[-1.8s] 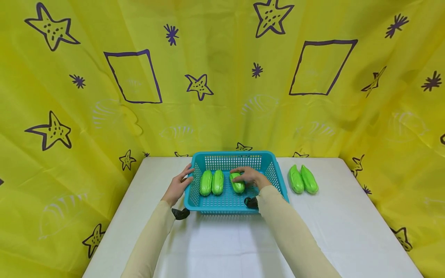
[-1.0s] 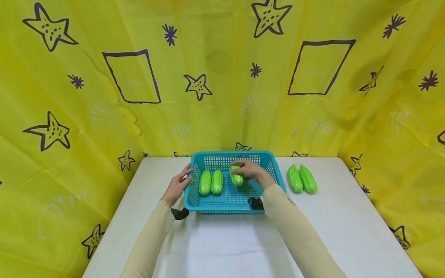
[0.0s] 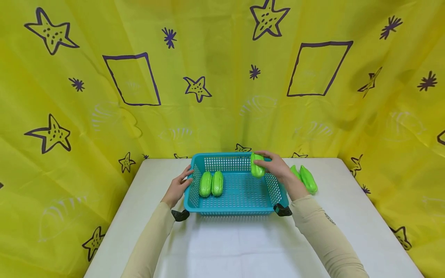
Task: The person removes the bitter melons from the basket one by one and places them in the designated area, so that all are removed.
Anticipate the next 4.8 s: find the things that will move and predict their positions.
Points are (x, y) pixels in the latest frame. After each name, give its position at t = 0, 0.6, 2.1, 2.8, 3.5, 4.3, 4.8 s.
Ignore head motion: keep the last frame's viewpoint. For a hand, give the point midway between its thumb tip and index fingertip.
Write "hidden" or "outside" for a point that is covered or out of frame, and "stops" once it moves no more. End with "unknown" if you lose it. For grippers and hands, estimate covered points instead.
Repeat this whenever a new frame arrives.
green bitter melon: (257, 165) (291, 171) (324, 183) (322, 184) (319, 181) stops
right hand: (258, 157) (295, 161) (324, 176) (322, 176) (320, 174) (326, 171) (326, 157)

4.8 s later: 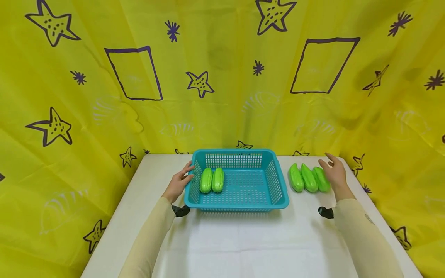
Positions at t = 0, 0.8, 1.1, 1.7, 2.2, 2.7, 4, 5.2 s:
right hand: (328, 156) (301, 147) (294, 149) (282, 151) (268, 152) (255, 150) (231, 155) (221, 166)

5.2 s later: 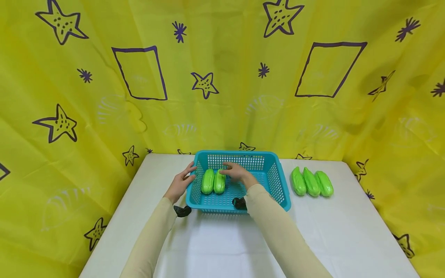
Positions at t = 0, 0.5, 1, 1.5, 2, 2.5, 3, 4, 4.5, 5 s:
green bitter melon: (220, 181) (219, 181) (219, 182) (221, 183) (226, 183) (227, 183) (229, 181) (232, 169) (241, 169) (255, 177)
right hand: (224, 167) (220, 172) (220, 175) (220, 176) (222, 177) (223, 177) (225, 175) (231, 160) (240, 161) (254, 168)

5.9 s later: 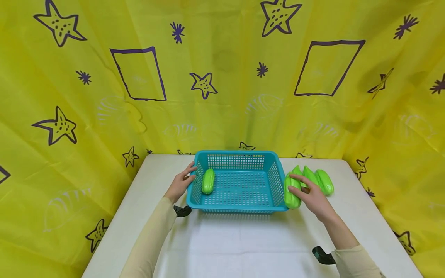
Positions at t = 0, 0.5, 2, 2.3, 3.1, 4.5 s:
green bitter melon: (293, 190) (302, 201) (308, 211) stops
right hand: (293, 181) (302, 191) (305, 202) (305, 203) (317, 183) (268, 162)

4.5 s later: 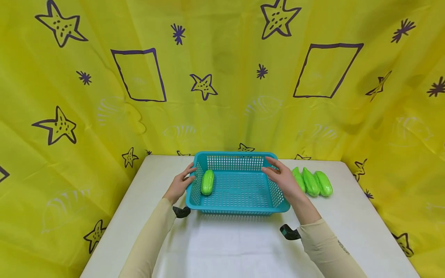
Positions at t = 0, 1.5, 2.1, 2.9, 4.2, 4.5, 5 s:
green bitter melon: (207, 182) (207, 182) (207, 182) (207, 182) (207, 183) (207, 183) (219, 183)
right hand: (268, 163) (219, 165) (216, 167) (213, 170) (207, 179) (208, 180) (217, 179)

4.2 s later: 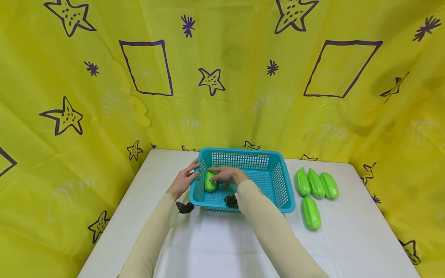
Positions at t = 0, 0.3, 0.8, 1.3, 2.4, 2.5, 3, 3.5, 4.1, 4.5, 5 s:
green bitter melon: (211, 180) (211, 180) (223, 180) (232, 181) (241, 170) (242, 169) (255, 168) (277, 182) (306, 197) (327, 202) (330, 212)
right hand: (212, 175) (212, 177) (221, 176) (229, 177) (238, 164) (241, 162) (253, 165) (277, 176) (307, 190) (327, 197) (330, 207)

